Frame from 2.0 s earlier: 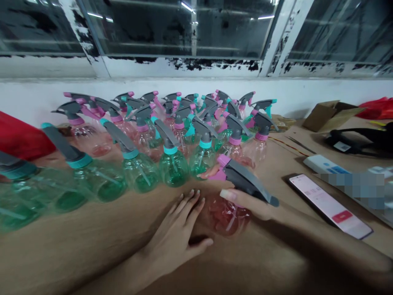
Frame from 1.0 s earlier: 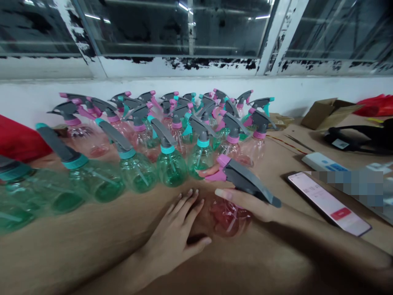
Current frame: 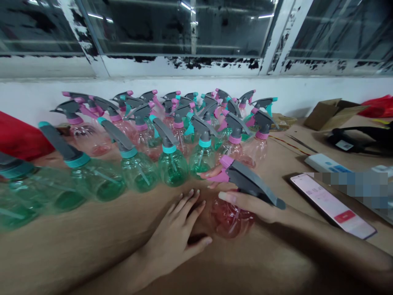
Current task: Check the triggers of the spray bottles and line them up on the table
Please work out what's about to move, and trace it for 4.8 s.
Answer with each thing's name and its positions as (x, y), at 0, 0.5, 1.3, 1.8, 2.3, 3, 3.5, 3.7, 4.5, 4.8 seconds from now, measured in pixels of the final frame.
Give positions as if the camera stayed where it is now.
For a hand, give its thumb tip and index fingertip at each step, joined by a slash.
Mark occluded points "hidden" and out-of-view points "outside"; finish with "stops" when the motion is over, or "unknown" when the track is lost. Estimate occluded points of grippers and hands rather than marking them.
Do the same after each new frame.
right hand: (220, 196)/(209, 178) (219, 198)/(205, 178) (222, 189)/(221, 197) (221, 198)/(209, 181) (222, 198)/(209, 180) (224, 198)/(208, 181) (223, 197)/(207, 178) (222, 197)/(209, 183) (222, 196)/(210, 177) (222, 195)/(211, 179)

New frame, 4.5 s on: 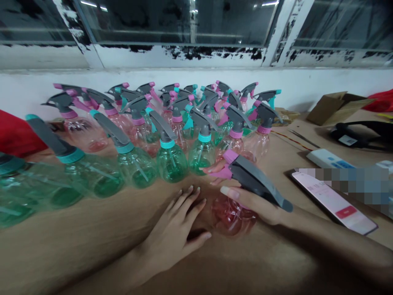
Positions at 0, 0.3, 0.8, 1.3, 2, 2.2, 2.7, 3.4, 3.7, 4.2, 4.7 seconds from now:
right hand: (222, 193)/(209, 174) (222, 192)/(210, 175) (223, 192)/(212, 177) (224, 193)/(215, 179) (221, 187)/(213, 177) (222, 187)/(212, 173) (221, 189)/(210, 169) (220, 192)/(211, 169) (222, 191)/(212, 174) (222, 189)/(213, 182) (220, 187)/(217, 193)

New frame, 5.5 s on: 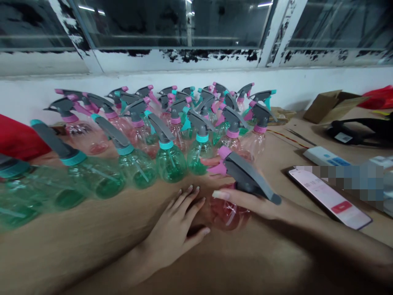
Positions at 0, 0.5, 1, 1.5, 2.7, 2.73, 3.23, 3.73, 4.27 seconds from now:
pink spray bottle: (233, 192) (261, 208) (319, 166) (305, 129) (281, 130) stops
left hand: (207, 229)/(204, 201) (206, 222)/(204, 199) (226, 215)/(230, 198) (234, 215)/(240, 195) (119, 279)/(134, 248) (109, 285)/(126, 253) outside outside outside
right hand: (216, 193)/(206, 177) (236, 209)/(232, 187) (290, 171)/(284, 170) (295, 131)/(291, 130) (212, 211)/(209, 200) (198, 217)/(194, 208) outside outside outside/(63, 268)

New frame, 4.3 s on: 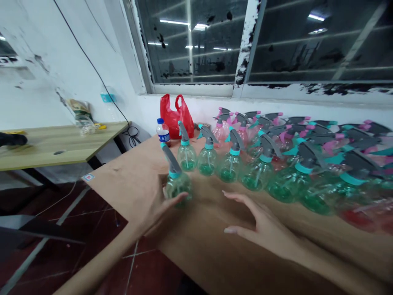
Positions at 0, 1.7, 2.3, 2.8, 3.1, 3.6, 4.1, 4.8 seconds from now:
green spray bottle: (177, 180) hidden outside outside outside outside outside outside
left hand: (185, 191)/(174, 179) (324, 267)/(324, 227) (325, 267)/(329, 229) (326, 266)/(329, 229) (326, 267)/(327, 228) stops

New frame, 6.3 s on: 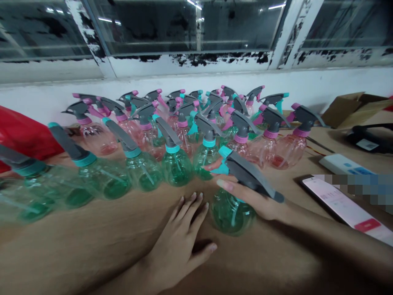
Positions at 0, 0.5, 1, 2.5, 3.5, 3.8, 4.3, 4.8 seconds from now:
green spray bottle: (235, 197) (235, 196) (234, 196) (234, 197) (235, 198) (235, 198) (207, 218) outside
left hand: (214, 245)/(210, 205) (213, 245)/(210, 206) (214, 245)/(210, 206) (214, 245)/(210, 207) (213, 244)/(211, 206) (214, 245)/(210, 206) (215, 256)/(196, 197) outside/(65, 273)
right hand: (218, 185)/(211, 173) (218, 186)/(212, 168) (217, 185)/(212, 169) (217, 185)/(209, 169) (219, 187)/(210, 170) (220, 188)/(209, 167) (191, 211)/(181, 187) unknown

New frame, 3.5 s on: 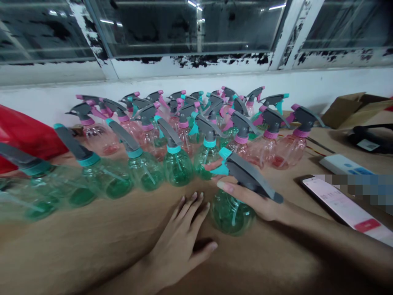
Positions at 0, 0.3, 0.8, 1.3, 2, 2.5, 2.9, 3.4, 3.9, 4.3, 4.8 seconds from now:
green spray bottle: (235, 197) (235, 197) (208, 216) outside outside outside outside stops
green spray bottle: (20, 197) (20, 197) (20, 197) (20, 197) outside outside outside outside (187, 226) (212, 210) (212, 216)
left hand: (214, 243)/(211, 206) (214, 244)/(211, 205) (216, 254)/(197, 196) outside/(70, 269) outside outside outside outside/(65, 252) (212, 262)/(196, 212) (235, 258)/(209, 190) (205, 259)/(198, 200)
right hand: (219, 187)/(210, 170) (220, 187)/(210, 167) (192, 209)/(182, 186) outside outside outside outside outside (145, 256)/(141, 200) (187, 208)/(178, 183) (193, 212)/(193, 207)

